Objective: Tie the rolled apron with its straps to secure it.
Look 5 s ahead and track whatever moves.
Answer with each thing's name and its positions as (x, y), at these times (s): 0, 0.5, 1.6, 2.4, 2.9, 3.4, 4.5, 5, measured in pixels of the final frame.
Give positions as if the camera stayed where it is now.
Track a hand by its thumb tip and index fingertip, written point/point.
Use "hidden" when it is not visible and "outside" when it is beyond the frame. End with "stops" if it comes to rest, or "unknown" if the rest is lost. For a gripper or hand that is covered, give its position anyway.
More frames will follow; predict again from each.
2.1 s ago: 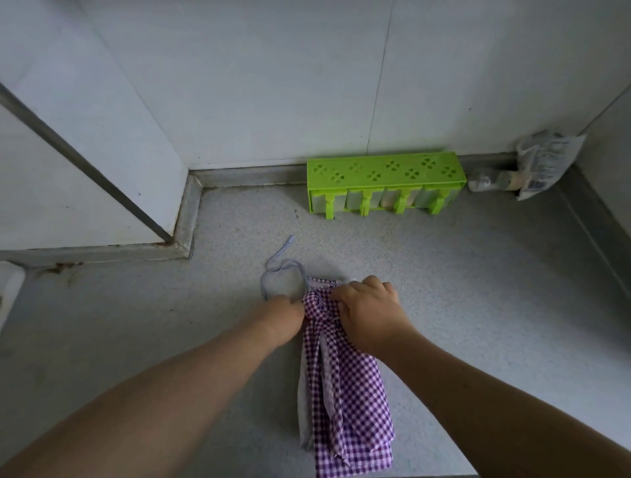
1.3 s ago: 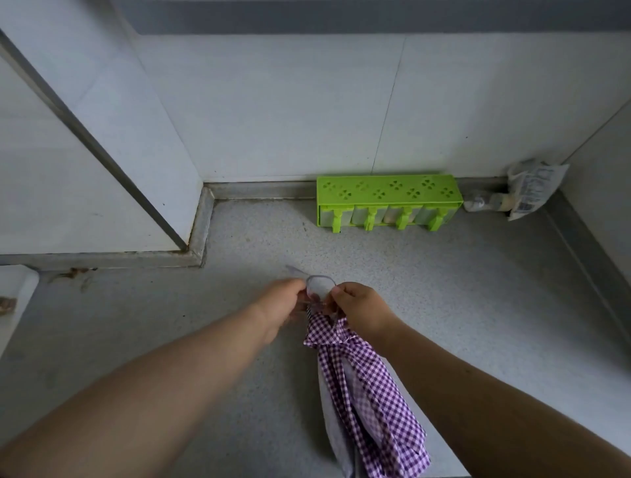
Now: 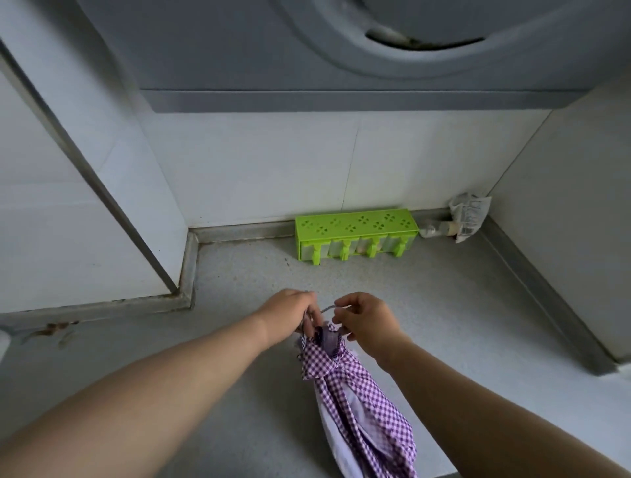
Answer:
purple checkered apron: (359, 406) (347, 399) (388, 390) (376, 400) (376, 398) (371, 395) (369, 384) (373, 394)
left hand: (314, 299)/(322, 326) (320, 279)/(346, 256) (380, 293)/(372, 289) (350, 302)/(351, 302) (347, 299)/(348, 305) (326, 289)/(331, 295) (344, 273)/(351, 280) (332, 282)/(345, 292)
right hand: (338, 312)/(337, 307) (346, 294)/(333, 294) (372, 277)/(375, 289) (369, 305)/(350, 293) (357, 284)/(361, 296) (370, 282)/(364, 293) (377, 263)/(363, 275) (339, 279)/(352, 285)

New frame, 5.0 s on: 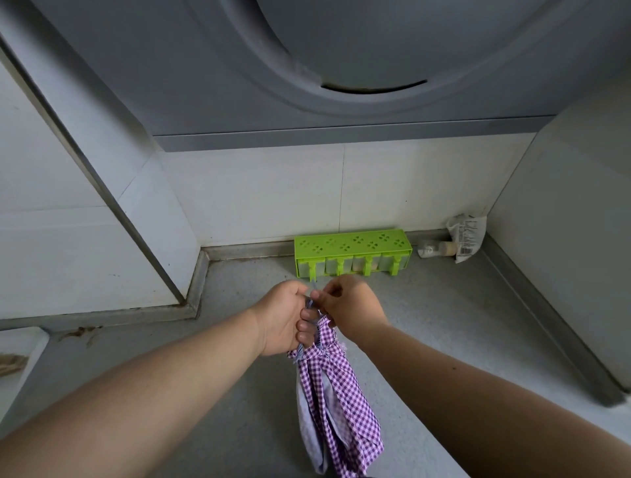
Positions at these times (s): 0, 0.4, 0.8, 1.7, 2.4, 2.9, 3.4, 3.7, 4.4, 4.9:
purple checkered apron: (337, 399) (339, 402) (338, 403) (334, 398) (336, 401) (334, 402) (332, 407) (334, 403) (286, 323) (266, 342)
left hand: (307, 293)/(315, 302) (315, 292)/(307, 307) (309, 309)/(309, 310) (307, 303)/(301, 308) (308, 305)/(309, 310) (295, 301)/(297, 307) (281, 281)/(283, 292) (297, 271)/(298, 280) (303, 261)/(303, 261) (278, 260)/(278, 284)
right hand: (312, 291)/(324, 297) (311, 303)/(311, 303) (315, 302)/(315, 307) (315, 309)/(309, 297) (322, 303)/(317, 302) (305, 304)/(314, 309) (304, 330)/(314, 333) (312, 312)/(303, 301) (316, 273)/(287, 245) (285, 265)/(279, 257)

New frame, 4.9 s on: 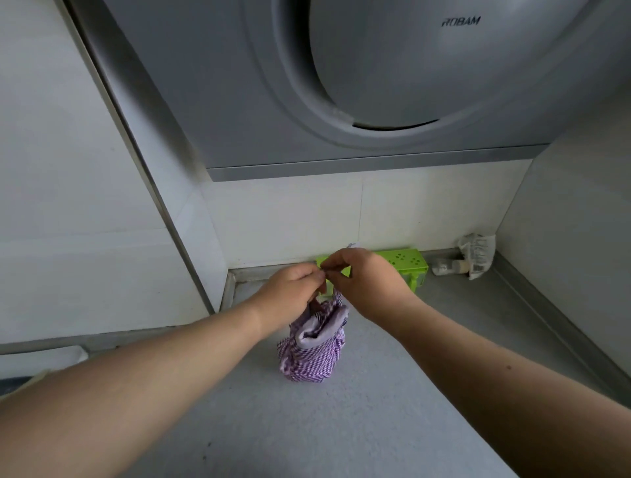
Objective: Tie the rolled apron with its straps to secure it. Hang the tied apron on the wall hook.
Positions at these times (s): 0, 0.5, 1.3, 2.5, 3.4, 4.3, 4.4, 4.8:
purple checkered apron: (314, 343) (338, 350) (204, 364) outside outside outside outside outside
left hand: (321, 270)/(323, 290) (348, 333)/(328, 301) (169, 323)/(130, 338) outside outside outside outside outside
right hand: (328, 273)/(322, 267) (328, 267)/(327, 262) (179, 216)/(164, 215) outside outside outside outside outside

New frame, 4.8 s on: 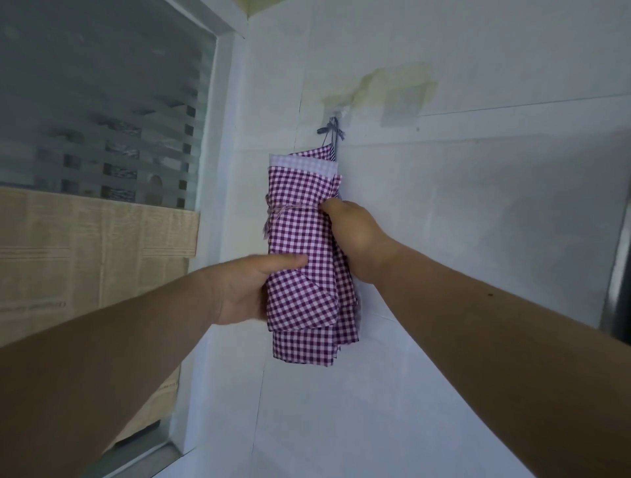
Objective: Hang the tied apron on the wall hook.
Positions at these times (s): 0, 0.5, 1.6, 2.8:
purple checkered apron: (310, 256) (311, 239) (290, 254) (299, 248)
left hand: (315, 263)/(310, 268) (310, 268)/(313, 269) (272, 255)/(281, 261) (295, 283)/(295, 288)
right hand: (323, 201)/(307, 215) (328, 201)/(312, 211) (310, 158)/(320, 153) (300, 280)/(303, 284)

